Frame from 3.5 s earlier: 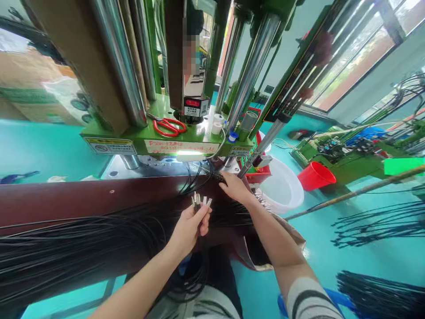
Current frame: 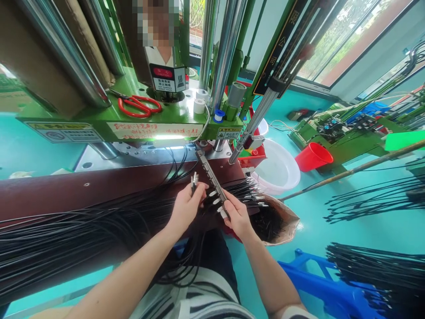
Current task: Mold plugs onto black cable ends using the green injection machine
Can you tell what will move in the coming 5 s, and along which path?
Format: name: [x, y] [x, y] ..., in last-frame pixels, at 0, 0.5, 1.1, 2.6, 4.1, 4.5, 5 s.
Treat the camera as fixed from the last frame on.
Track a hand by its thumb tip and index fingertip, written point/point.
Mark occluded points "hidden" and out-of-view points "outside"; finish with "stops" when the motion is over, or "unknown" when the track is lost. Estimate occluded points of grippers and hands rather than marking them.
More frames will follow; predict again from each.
metal jig bar: [214, 182] [212, 182] [209, 184] [211, 186] [210, 188] [262, 194] [231, 186]
bunch of black cables with metal connectors: [194, 191] [195, 193] [194, 194] [193, 206] [194, 211] [232, 214] [212, 203]
left hand: [205, 185]/[206, 189] [209, 188]/[205, 195] [207, 187]/[202, 193] [191, 178]/[188, 190] [190, 179]/[191, 193] [225, 130]/[227, 121] [204, 173]/[205, 175]
right hand: [225, 200]/[220, 189] [226, 201]/[220, 190] [221, 204]/[216, 192] [224, 202]/[217, 191] [224, 208]/[218, 195] [264, 225]/[262, 208] [241, 197]/[236, 190]

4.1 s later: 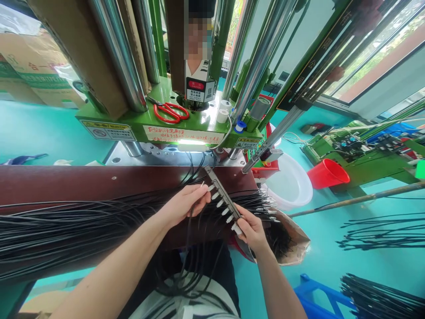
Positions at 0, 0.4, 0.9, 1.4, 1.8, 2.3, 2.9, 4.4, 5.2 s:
metal jig bar: [224, 196] [279, 210] [246, 197] [231, 190] [232, 193] stops
bunch of black cables with metal connectors: [207, 217] [245, 227] [225, 211] [213, 206] [215, 209] stops
left hand: [209, 186]/[208, 200] [251, 144]/[253, 135] [220, 180]/[220, 182] [179, 166]/[180, 166] [182, 175]/[183, 177] [181, 177]/[183, 181] [181, 178]/[183, 181] [180, 178]/[183, 180] [199, 146]/[200, 145]
right hand: [237, 218]/[231, 204] [278, 244]/[276, 224] [255, 210]/[249, 201] [243, 198]/[247, 207] [237, 175]/[233, 177] [237, 176]/[233, 178] [236, 177]/[232, 178] [205, 142]/[203, 137] [233, 158]/[230, 152]

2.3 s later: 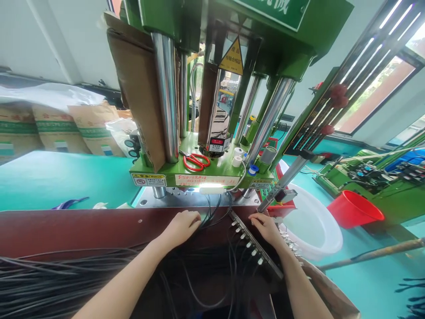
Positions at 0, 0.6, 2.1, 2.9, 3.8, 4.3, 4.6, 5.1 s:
bunch of black cables with molded plugs: [212, 211] [212, 211] [212, 211] [212, 205] [220, 200] [212, 226] [141, 248] [63, 183]
metal jig bar: hidden hidden [208, 179] [208, 181] [207, 181] [207, 180] [216, 182] [230, 200]
left hand: [199, 221]/[200, 224] [199, 221]/[200, 224] [198, 222]/[199, 223] [215, 187]/[217, 187] [221, 183]/[230, 184] [222, 219]/[226, 223] [149, 221]/[150, 228] [68, 180]/[76, 181]
right hand: [253, 218]/[249, 219] [252, 219]/[247, 220] [220, 184]/[218, 179] [248, 199]/[244, 193] unknown

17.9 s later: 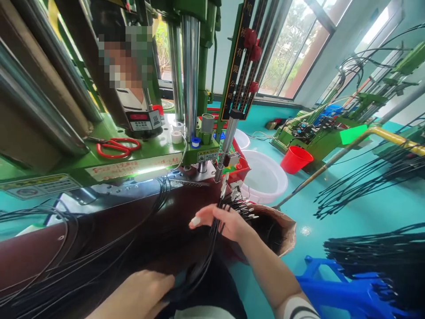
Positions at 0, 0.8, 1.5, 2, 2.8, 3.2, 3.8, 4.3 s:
bunch of black cables with metal connectors: [214, 232] [195, 228] [193, 222] [201, 228] [191, 217] [205, 187] [236, 190] [223, 193]
left hand: [168, 295]/[178, 285] [202, 228]/[207, 236] [204, 217]/[208, 223] [208, 218]/[212, 222] [202, 218]/[204, 218] [214, 180]/[216, 185] [244, 187]/[245, 193] [232, 195]/[229, 204]
right hand: [215, 208]/[199, 213] [189, 193]/[177, 200] [188, 200]/[173, 196] [177, 211]/[165, 210] [192, 213]/[197, 214] [238, 179]/[242, 182] [247, 183]/[251, 187] [229, 190]/[229, 183]

